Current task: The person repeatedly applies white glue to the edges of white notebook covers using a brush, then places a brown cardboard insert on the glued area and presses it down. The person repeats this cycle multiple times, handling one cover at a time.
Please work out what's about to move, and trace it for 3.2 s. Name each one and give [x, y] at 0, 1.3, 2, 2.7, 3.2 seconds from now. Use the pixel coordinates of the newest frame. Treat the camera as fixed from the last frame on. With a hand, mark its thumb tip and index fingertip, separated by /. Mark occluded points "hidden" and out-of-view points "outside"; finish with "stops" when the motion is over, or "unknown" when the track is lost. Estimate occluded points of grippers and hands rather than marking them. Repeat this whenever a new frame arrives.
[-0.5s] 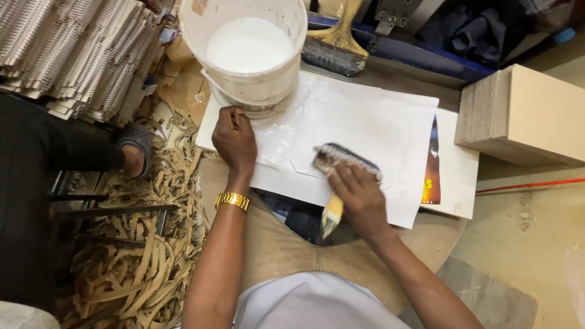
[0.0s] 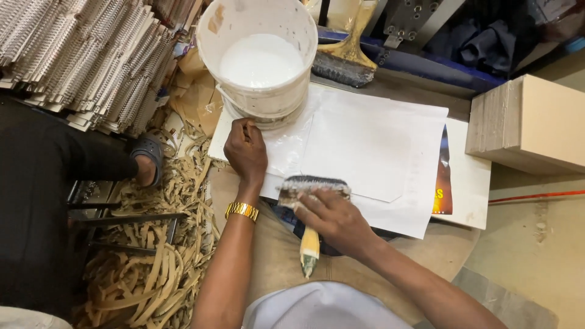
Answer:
wide glue brush with wooden green-tipped handle: [313, 212] [448, 150] [402, 80] [396, 85] [396, 85]
brown cardboard sheet: [556, 122] [556, 122] [556, 122] [556, 122] [553, 156]
left hand: [248, 125]/[252, 123] [249, 125]/[253, 124] [248, 126]/[253, 125] [251, 124]/[254, 124] [260, 152]/[267, 146]
right hand: [306, 210]/[297, 201] [443, 146]/[456, 145] [397, 86]/[401, 75] [522, 125]/[549, 145] outside

